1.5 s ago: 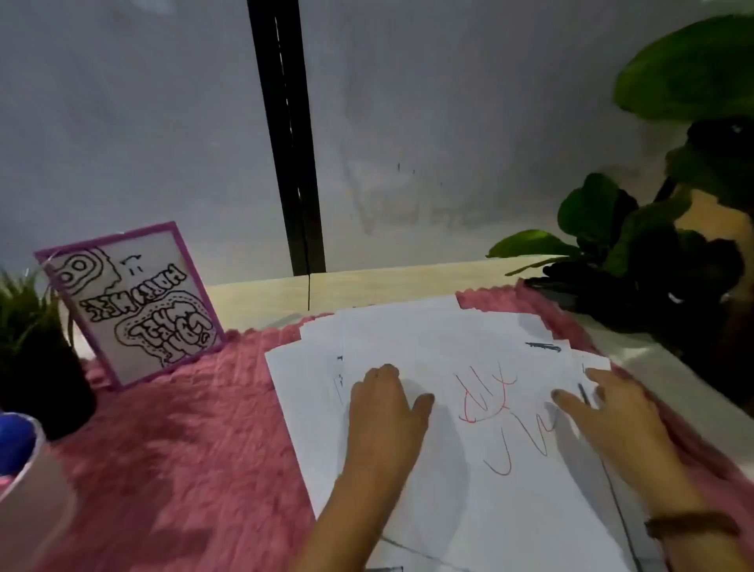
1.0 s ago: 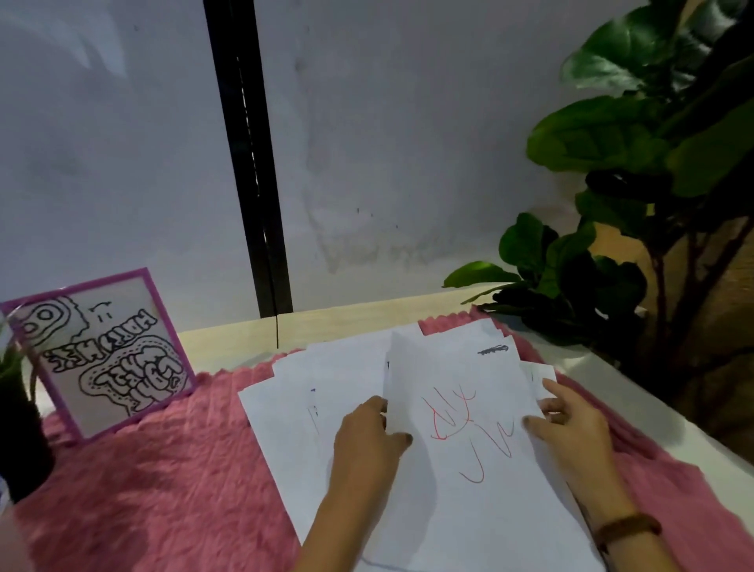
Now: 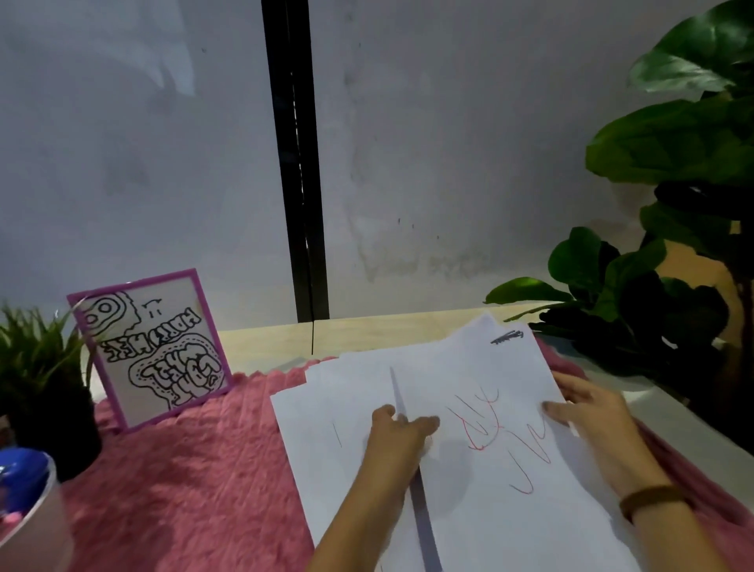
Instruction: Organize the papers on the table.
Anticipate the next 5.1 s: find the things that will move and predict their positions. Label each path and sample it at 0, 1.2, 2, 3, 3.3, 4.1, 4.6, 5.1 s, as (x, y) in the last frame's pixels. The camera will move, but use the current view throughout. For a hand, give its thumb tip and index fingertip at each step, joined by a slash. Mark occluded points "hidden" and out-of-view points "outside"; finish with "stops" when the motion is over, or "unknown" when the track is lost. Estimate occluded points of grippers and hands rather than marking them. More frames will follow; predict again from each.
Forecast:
stack of white papers with red scribble: (501, 454) (613, 417) (449, 475) (364, 403) (463, 449) (472, 380) (480, 378) (465, 382)
left hand: (438, 416)/(411, 404) (406, 446)/(343, 417) (331, 387)/(340, 366) (325, 394)/(316, 398) (401, 409)/(393, 407) (400, 358)/(363, 320) (393, 332)/(353, 299) (401, 392)/(388, 365)
right hand: (546, 412)/(540, 381) (596, 391)/(583, 387) (479, 426)/(474, 403) (506, 419)/(518, 395) (515, 404)/(519, 393) (532, 362)/(542, 327) (548, 338)/(580, 291) (521, 386)/(515, 354)

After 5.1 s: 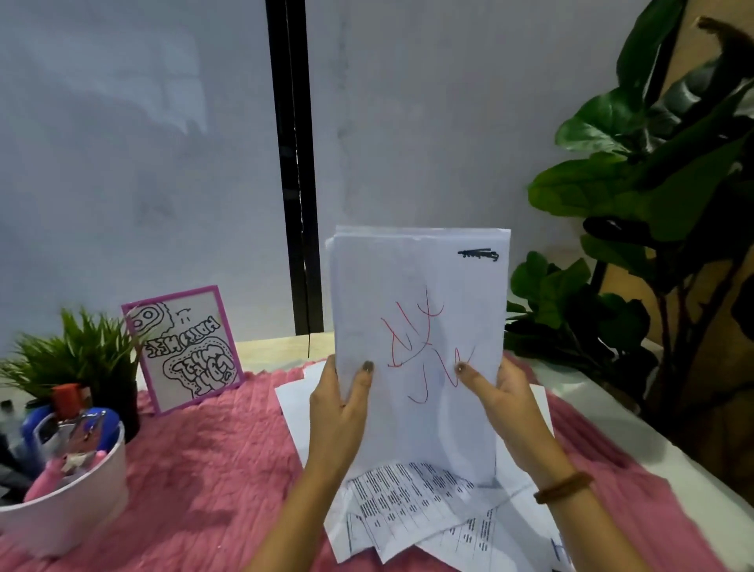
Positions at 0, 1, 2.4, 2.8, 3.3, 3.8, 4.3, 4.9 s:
stack of white papers with red scribble: (418, 360) (424, 371) (429, 452) (431, 442) (506, 464) (481, 452) (431, 456) (406, 441)
left hand: (372, 364)/(364, 348) (375, 217)/(347, 226) (326, 446)/(334, 461) (395, 435)/(380, 399) (404, 438)/(373, 423) (404, 449)/(401, 420) (336, 410)/(318, 414) (353, 396)/(341, 375)
right hand: (458, 363)/(457, 343) (483, 317)/(548, 244) (461, 447)/(459, 432) (463, 431)/(465, 402) (549, 451)/(551, 435) (522, 439)/(521, 413) (459, 440)/(458, 410) (433, 409)/(437, 376)

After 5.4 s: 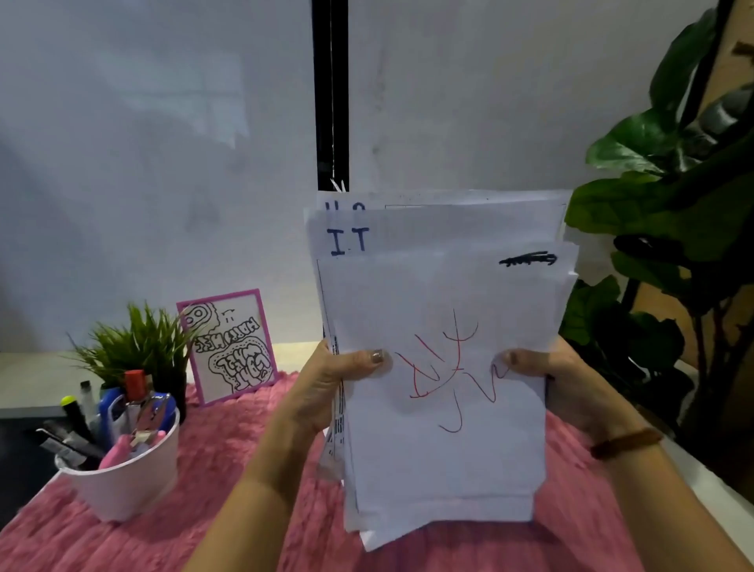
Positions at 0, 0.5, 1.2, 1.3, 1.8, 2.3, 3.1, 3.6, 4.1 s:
stack of white papers with red scribble: (445, 372) (451, 364) (446, 381) (447, 401) (450, 408) hidden hidden hidden hidden
left hand: (391, 378)/(393, 345) (406, 344)/(398, 317) (377, 332)/(368, 325) (371, 340)/(367, 340) (391, 397)/(384, 384) unknown
right hand: (506, 365)/(484, 334) (499, 355)/(508, 325) (518, 327)/(518, 307) (538, 322)/(532, 306) (494, 399)/(502, 383) unknown

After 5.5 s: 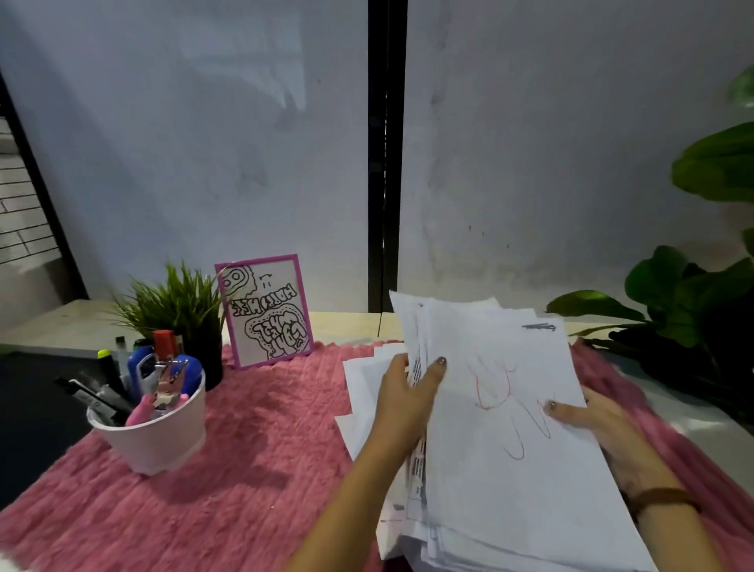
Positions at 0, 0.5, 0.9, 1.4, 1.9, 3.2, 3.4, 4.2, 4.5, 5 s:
stack of white papers with red scribble: (507, 425) (531, 305) (501, 388) (507, 379) (494, 381) (488, 407) (484, 406) (481, 446) (483, 435) (500, 352)
left hand: (440, 361)/(440, 357) (422, 340)/(400, 294) (424, 317)/(375, 266) (455, 383)/(431, 359) (417, 367)/(415, 351) (398, 361)/(378, 374) (410, 377)/(388, 378) (395, 409)/(390, 418) (428, 420)/(415, 371) (450, 332)/(423, 285)
right hand: (535, 404)/(532, 388) (617, 308)/(605, 280) (590, 342)/(593, 299) (596, 292)/(588, 262) (556, 381)/(552, 350) (530, 405)/(533, 406) (526, 397)/(528, 393) (529, 429)/(527, 425) (521, 403)/(516, 406) (560, 340)/(569, 296)

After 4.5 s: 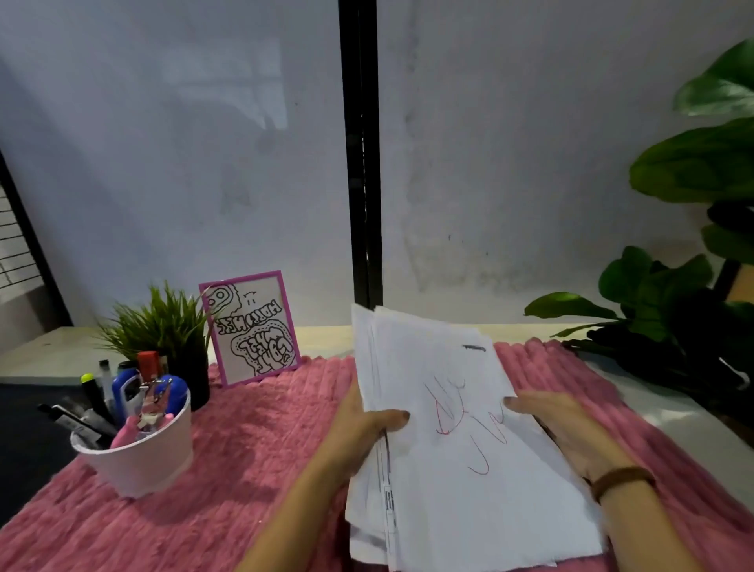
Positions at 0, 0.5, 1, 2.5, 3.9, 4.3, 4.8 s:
stack of white papers with red scribble: (465, 436) (469, 353) (447, 365) (470, 380) (448, 394) (458, 407) (452, 422)
left hand: (410, 424)/(397, 378) (420, 336)/(394, 293) (387, 342)/(382, 326) (355, 376)/(353, 393) (348, 358)/(371, 352) (384, 372)/(393, 382) (382, 376)/(391, 370)
right hand: (500, 403)/(497, 406) (523, 339)/(531, 297) (493, 374)/(506, 337) (514, 389)/(519, 359) (511, 380)/(520, 331) (531, 432)/(521, 393) (552, 286)/(546, 202)

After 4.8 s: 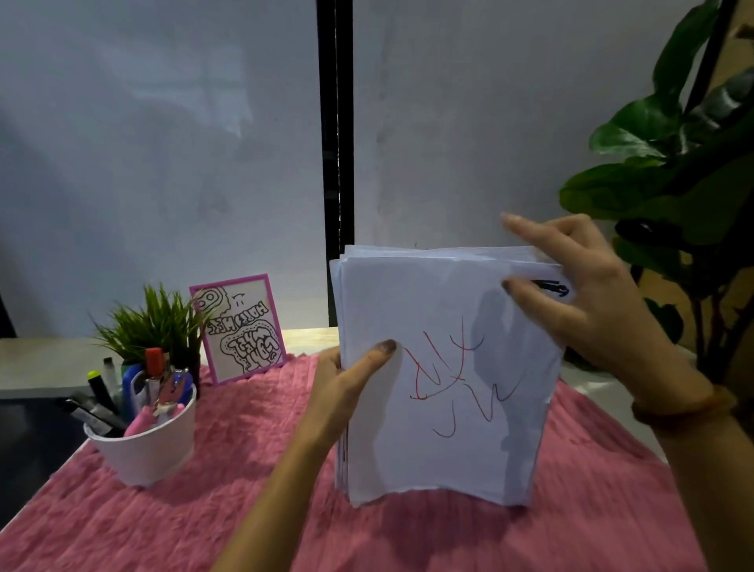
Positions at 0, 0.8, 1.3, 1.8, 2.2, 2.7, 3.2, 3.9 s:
stack of white papers with red scribble: (445, 380) (437, 379) (443, 370) (442, 372) (442, 378) (442, 366) (436, 367) (429, 376)
left hand: (391, 349)/(391, 350) (385, 339)/(390, 349) (364, 339)/(370, 337) (388, 388)/(375, 373) (400, 247)/(379, 196) (385, 250)/(386, 243) (403, 354)/(390, 344) (396, 377)/(390, 362)
right hand: (514, 277)/(507, 220) (537, 250)/(550, 232) (504, 367)/(495, 348) (491, 399)/(486, 380) (513, 293)/(554, 209) (514, 270)/(482, 247) (490, 358)/(478, 333) (489, 361)/(485, 348)

